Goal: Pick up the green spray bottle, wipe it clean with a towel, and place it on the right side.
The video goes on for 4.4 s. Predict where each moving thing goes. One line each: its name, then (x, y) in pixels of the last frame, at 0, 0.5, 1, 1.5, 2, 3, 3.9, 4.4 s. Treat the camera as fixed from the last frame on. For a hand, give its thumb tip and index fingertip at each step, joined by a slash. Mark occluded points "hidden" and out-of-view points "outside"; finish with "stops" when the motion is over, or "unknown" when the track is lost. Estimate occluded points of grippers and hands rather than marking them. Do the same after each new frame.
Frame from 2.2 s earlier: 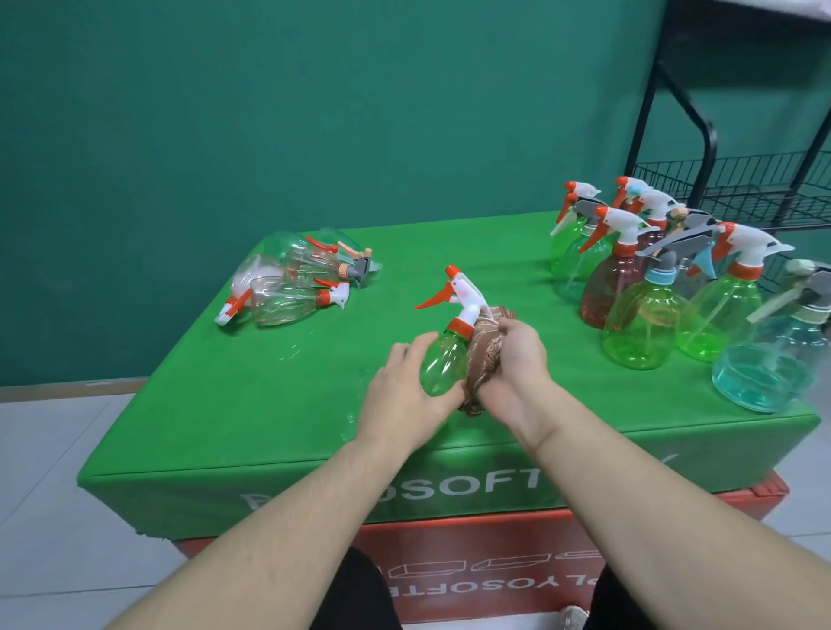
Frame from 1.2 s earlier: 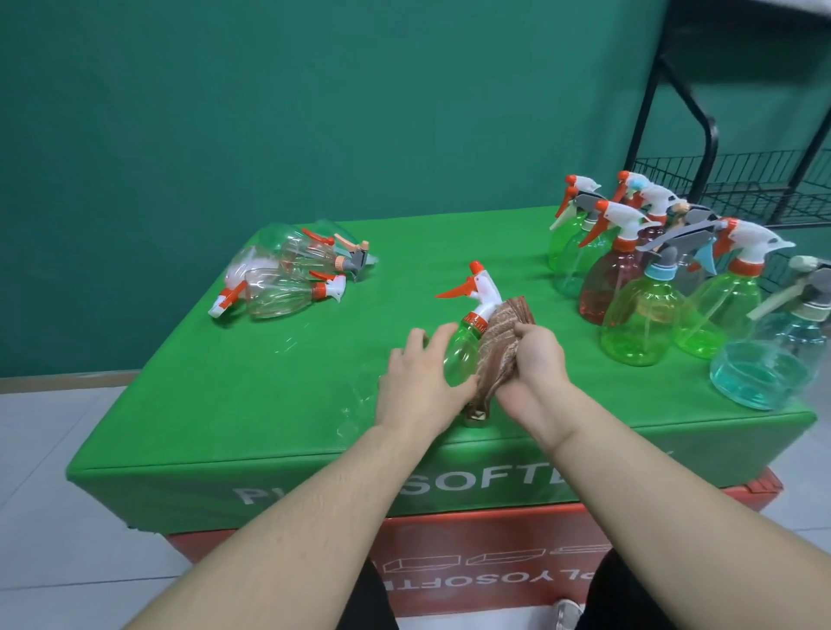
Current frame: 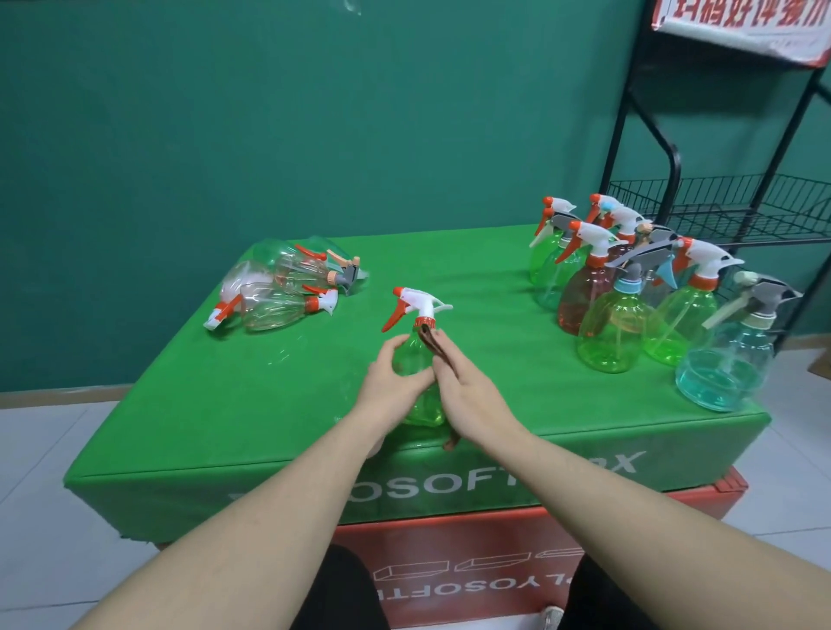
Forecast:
brown striped towel: (438, 351) (435, 330) (432, 333) (427, 340) (427, 372) (411, 350) (421, 389) (414, 368)
left hand: (440, 361)/(412, 327) (426, 339)/(424, 327) (422, 344)/(424, 334) (397, 341)/(431, 345) (405, 337)/(418, 357) (404, 355)/(434, 351) (410, 339)/(412, 347) (402, 345)/(429, 354)
right hand: (437, 356)/(423, 325) (442, 309)/(426, 302) (432, 323)/(427, 297) (430, 367)/(410, 347) (421, 421)/(403, 397) (400, 367)/(411, 311) (424, 429)/(406, 376) (412, 378)/(406, 344)

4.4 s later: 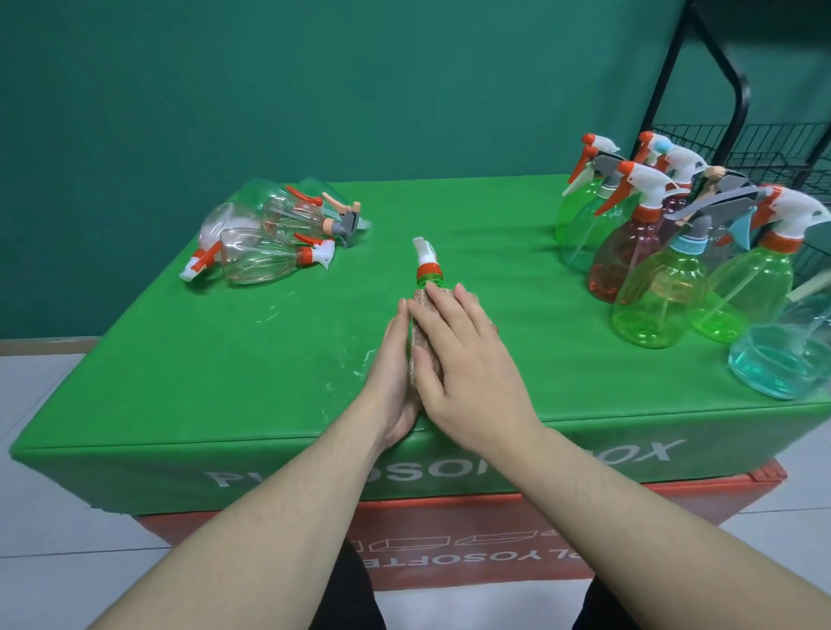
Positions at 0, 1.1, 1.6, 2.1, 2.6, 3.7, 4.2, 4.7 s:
brown striped towel: (423, 335) (442, 351) (431, 348) (426, 302) (425, 345) (421, 298) (420, 316) (442, 340)
left hand: (410, 307)/(440, 318) (406, 300)/(443, 325) (429, 304)/(441, 315) (412, 310)/(448, 312) (406, 310)/(447, 320) (410, 312)/(433, 305) (411, 310)/(429, 307) (404, 303)/(424, 319)
right hand: (421, 348)/(414, 306) (421, 376)/(408, 337) (421, 351)/(415, 303) (414, 298)/(415, 272) (423, 349)/(417, 309) (421, 292)/(414, 272) (428, 328)/(424, 296) (429, 387)/(414, 335)

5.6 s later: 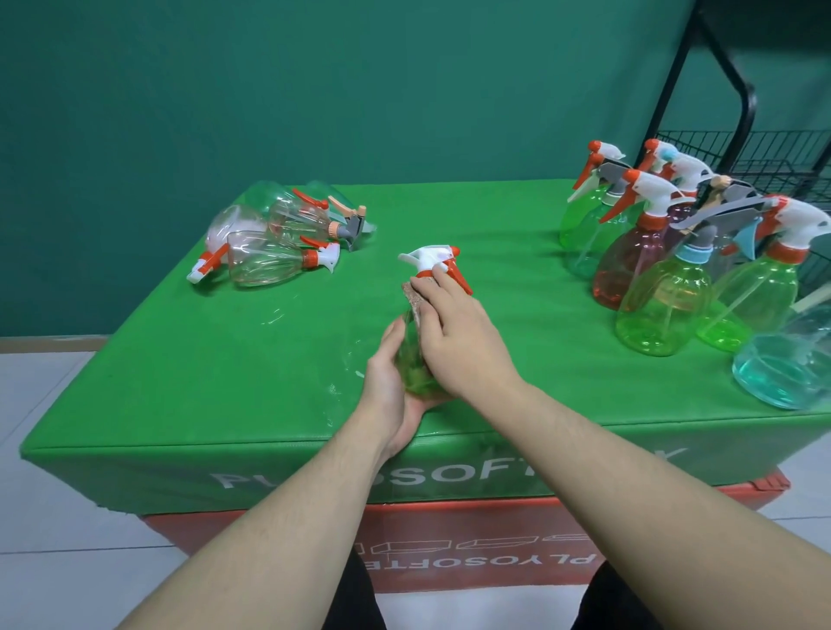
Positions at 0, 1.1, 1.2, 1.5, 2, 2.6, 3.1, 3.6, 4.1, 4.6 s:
green spray bottle with white and orange trigger: (423, 335) (427, 326) (422, 328) (423, 332) (425, 331) (430, 322) (427, 329) (421, 327) (424, 320) (413, 319)
brown striped towel: (418, 308) (431, 318) (418, 311) (418, 301) (438, 349) (444, 340) (430, 297) (430, 320) (443, 342) (407, 305)
left hand: (405, 324)/(431, 312) (412, 318)/(450, 317) (412, 318)/(449, 312) (412, 318)/(446, 316) (411, 321)/(457, 330) (423, 303)/(434, 320) (412, 317)/(436, 311) (406, 320)/(430, 319) (418, 304)/(428, 323) (406, 313)/(441, 309)
right hand: (421, 304)/(407, 287) (423, 342)/(415, 302) (417, 324)/(411, 291) (419, 295)/(413, 269) (436, 358)/(430, 312) (430, 366)/(432, 310) (428, 293)/(419, 275) (431, 335)/(426, 301) (431, 372)/(425, 327) (414, 316)/(404, 295)

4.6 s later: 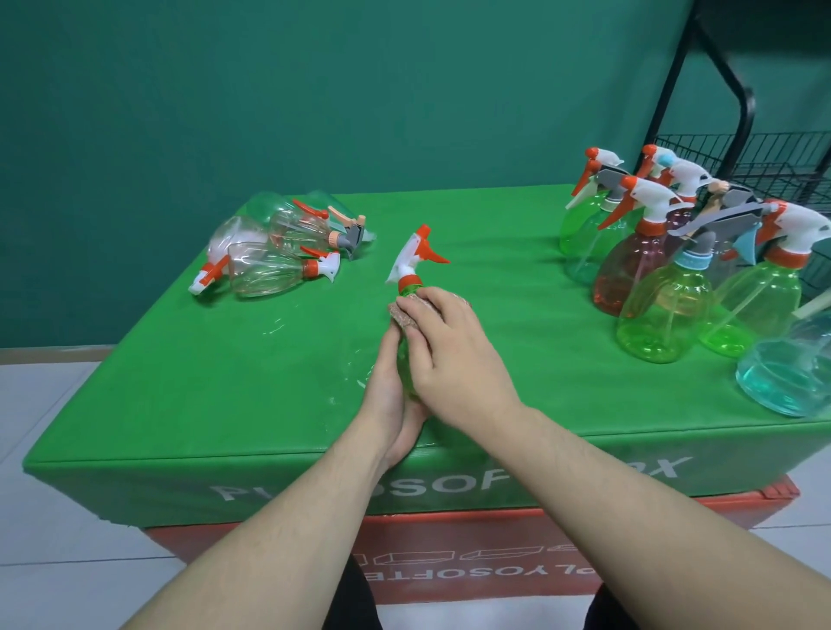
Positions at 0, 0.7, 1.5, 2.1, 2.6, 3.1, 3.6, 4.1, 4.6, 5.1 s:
green spray bottle with white and orange trigger: (412, 329) (419, 334) (427, 332) (416, 341) (425, 329) (426, 337) (415, 340) (423, 330) (425, 340) (418, 343)
brown striped towel: (405, 316) (433, 343) (424, 317) (426, 334) (443, 357) (424, 326) (418, 325) (441, 361) (419, 325) (423, 332)
left hand: (404, 323)/(440, 318) (405, 315)/(432, 331) (419, 321)/(446, 321) (404, 333)/(451, 336) (420, 313)/(429, 332) (412, 326)/(449, 325) (399, 330)/(445, 327) (423, 314)/(422, 329) (414, 326)/(453, 322) (405, 326)/(451, 329)
right hand: (412, 327)/(402, 305) (428, 367)/(423, 327) (432, 327)/(425, 301) (432, 337)/(419, 308) (436, 391)/(423, 345) (431, 329)/(420, 304) (425, 318)/(409, 296) (433, 393)/(421, 345) (432, 322)/(417, 295) (432, 332)/(417, 301)

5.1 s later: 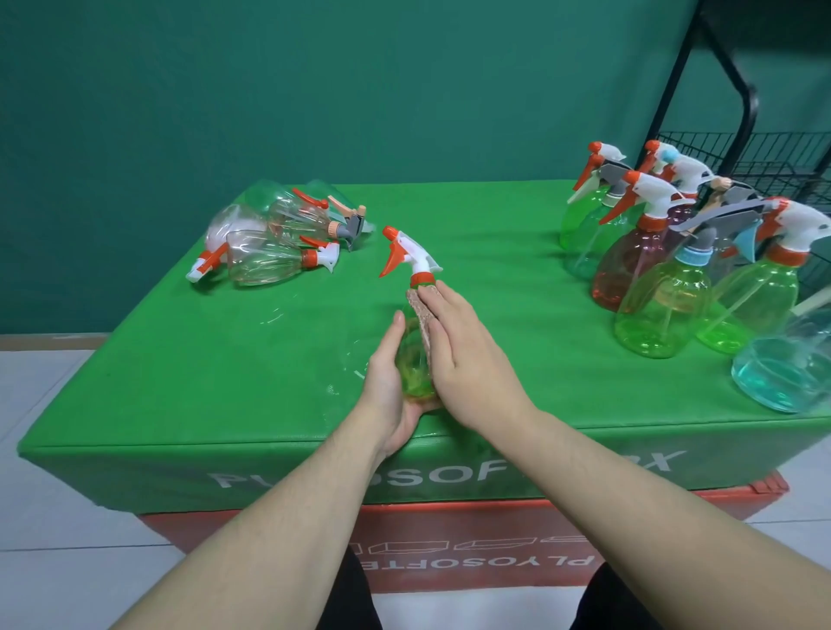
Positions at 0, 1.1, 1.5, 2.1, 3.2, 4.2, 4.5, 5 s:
green spray bottle with white and orange trigger: (418, 334) (426, 330) (417, 332) (420, 326) (500, 307) (572, 321) (626, 329) (681, 337)
brown striped towel: (423, 322) (427, 305) (431, 322) (442, 344) (522, 394) (615, 413) (702, 429) (792, 454)
left hand: (405, 316)/(451, 320) (418, 322)/(455, 327) (402, 320)/(445, 329) (426, 308)/(464, 323) (556, 336)/(506, 305) (622, 367)/(595, 314) (692, 370)/(637, 310) (764, 384)/(689, 315)
right hand: (433, 323)/(418, 292) (437, 296)/(423, 267) (439, 309)/(427, 277) (448, 338)/(441, 297) (567, 332)/(508, 320) (651, 332)/(618, 332) (711, 359)/(704, 359) (793, 407)/(830, 361)

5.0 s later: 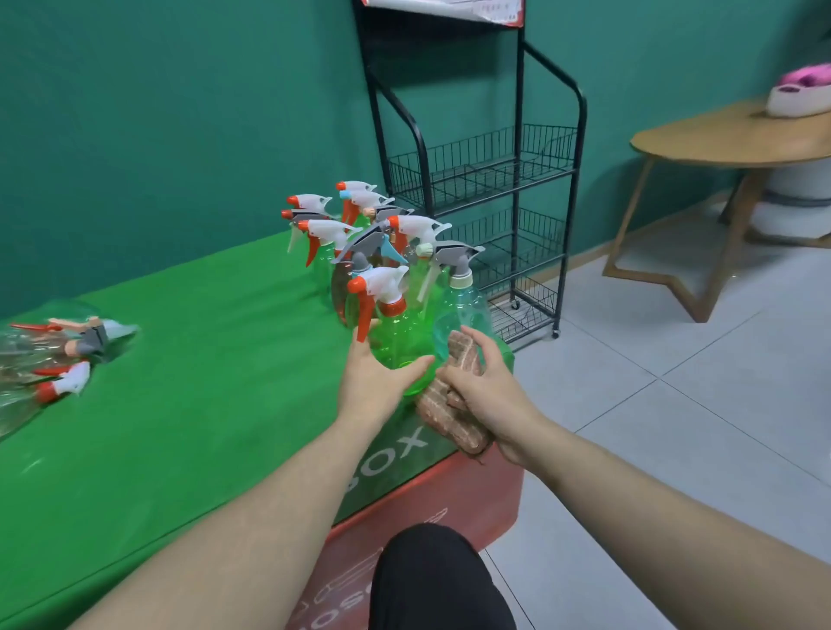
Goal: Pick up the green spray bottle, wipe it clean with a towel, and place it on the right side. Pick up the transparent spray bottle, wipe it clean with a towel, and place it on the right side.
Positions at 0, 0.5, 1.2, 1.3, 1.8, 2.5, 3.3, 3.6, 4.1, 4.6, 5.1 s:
green spray bottle with white and orange trigger: (397, 335) (401, 334) (420, 341) stops
brown striped towel: (451, 405) (453, 414) (257, 447) (234, 444) (174, 400) (185, 361) (212, 377) (216, 400) (206, 429) (219, 432) (210, 434)
transparent spray bottle with gray and peach trigger: (45, 348) (45, 348) (45, 348) (45, 348) (45, 348) (41, 349) (89, 362) (86, 398) (91, 456) (131, 453) (140, 463)
transparent spray bottle with white and orange trigger: (19, 405) (19, 405) (19, 405) (19, 405) (19, 405) (19, 405) outside outside stops
left hand: (432, 357)/(380, 321) (438, 361)/(373, 325) (188, 416)/(183, 393) (153, 424)/(151, 401) (71, 419)/(64, 391) (124, 348)/(83, 328) (158, 359)/(123, 370) (158, 367)/(126, 389) (155, 397)/(153, 414) (146, 482)/(154, 407) (145, 495)/(142, 419)
right hand: (437, 371)/(455, 326) (439, 379)/(457, 337) (231, 412)/(250, 366) (209, 411)/(227, 365) (147, 376)/(157, 343) (160, 339)/(171, 310) (189, 350)/(200, 321) (188, 369)/(198, 338) (179, 371)/(189, 357) (187, 395)/(193, 388) (202, 373)/(181, 395)

